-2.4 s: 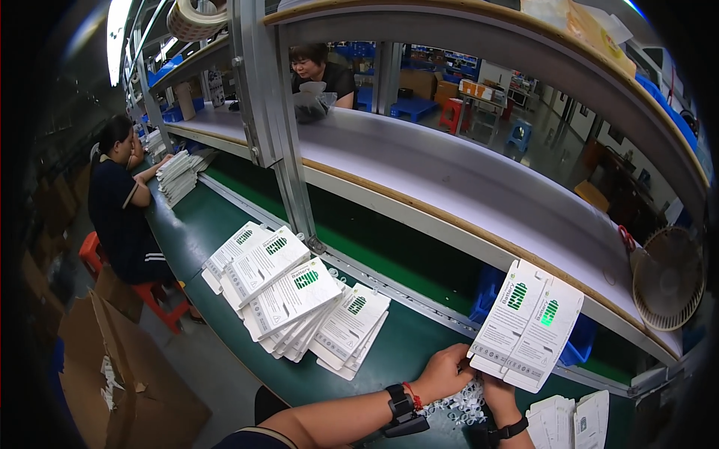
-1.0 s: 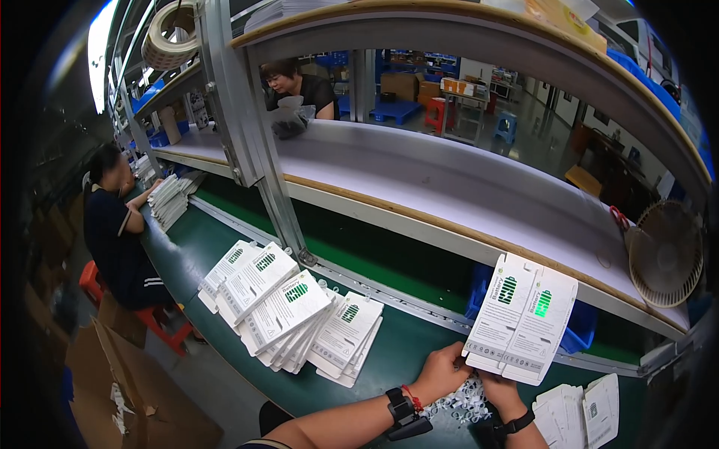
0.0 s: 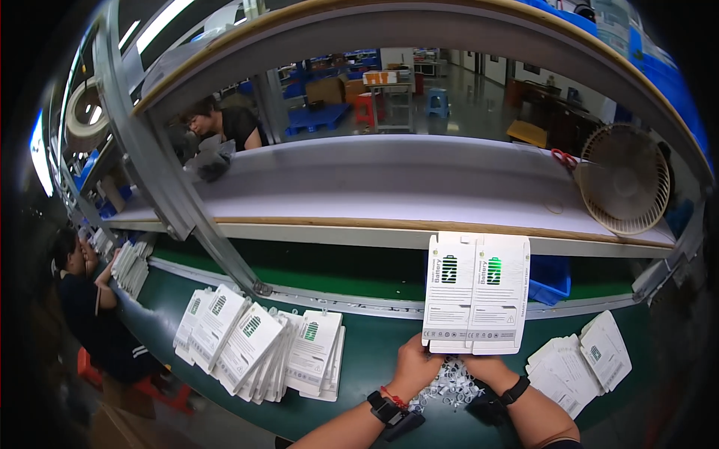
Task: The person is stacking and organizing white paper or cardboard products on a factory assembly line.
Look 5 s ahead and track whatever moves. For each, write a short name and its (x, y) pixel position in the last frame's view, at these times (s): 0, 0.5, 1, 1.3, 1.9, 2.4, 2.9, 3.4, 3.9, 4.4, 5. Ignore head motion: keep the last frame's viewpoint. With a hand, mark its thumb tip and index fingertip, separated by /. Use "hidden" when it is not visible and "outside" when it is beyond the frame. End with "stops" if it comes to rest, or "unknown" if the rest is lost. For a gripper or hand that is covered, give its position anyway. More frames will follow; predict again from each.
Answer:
flat white battery packaging box: (476, 294) (462, 294) stops

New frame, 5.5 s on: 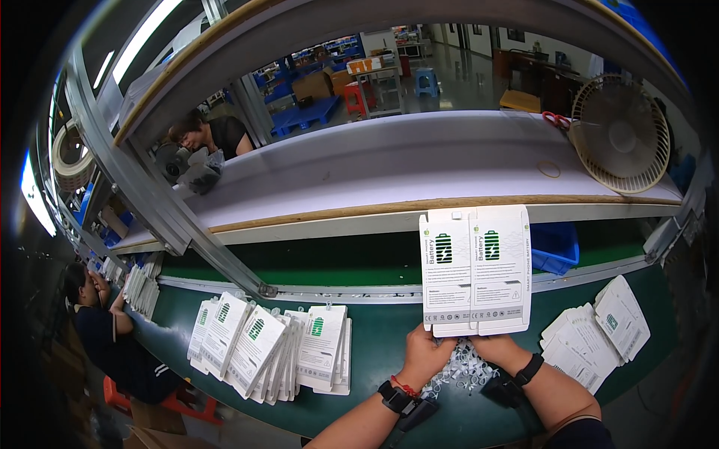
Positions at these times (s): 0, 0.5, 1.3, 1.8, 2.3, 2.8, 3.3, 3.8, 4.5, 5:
flat white battery packaging box: (475, 271) (476, 271) (477, 271) (477, 271) (483, 273) (485, 267) (485, 266) (486, 266) stops
right hand: (464, 333)/(459, 319) (464, 332)/(458, 319) (460, 333)/(456, 317) (459, 334)/(456, 318) (462, 337)/(460, 315) (470, 331)/(465, 314) (469, 330)/(465, 311) (469, 330)/(466, 310) (471, 327)/(469, 306) (477, 322)/(475, 306)

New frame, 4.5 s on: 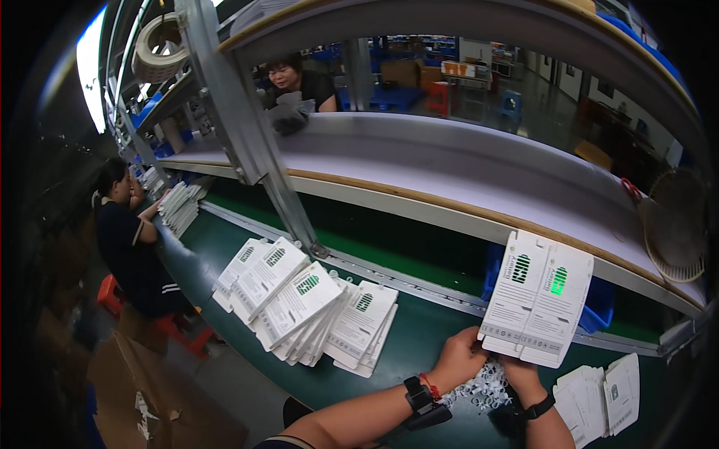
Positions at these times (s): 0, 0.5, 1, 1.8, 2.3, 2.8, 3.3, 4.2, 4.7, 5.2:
flat white battery packaging box: (537, 297) (536, 297) (536, 297) (532, 291) (529, 274) (538, 275) (540, 279) (532, 277) (520, 269) (515, 259)
left hand: (488, 346)/(488, 334) (487, 344)/(488, 335) (489, 347)/(490, 336) (484, 341)/(486, 327) outside outside outside outside outside outside
right hand: (497, 351)/(502, 331) (503, 348)/(507, 333) (496, 352)/(503, 332) (505, 340)/(508, 324) (503, 324)/(499, 325) (508, 333)/(503, 335) (511, 332)/(507, 331) (507, 332)/(502, 331) (500, 321)/(500, 320) (509, 313)/(507, 309)

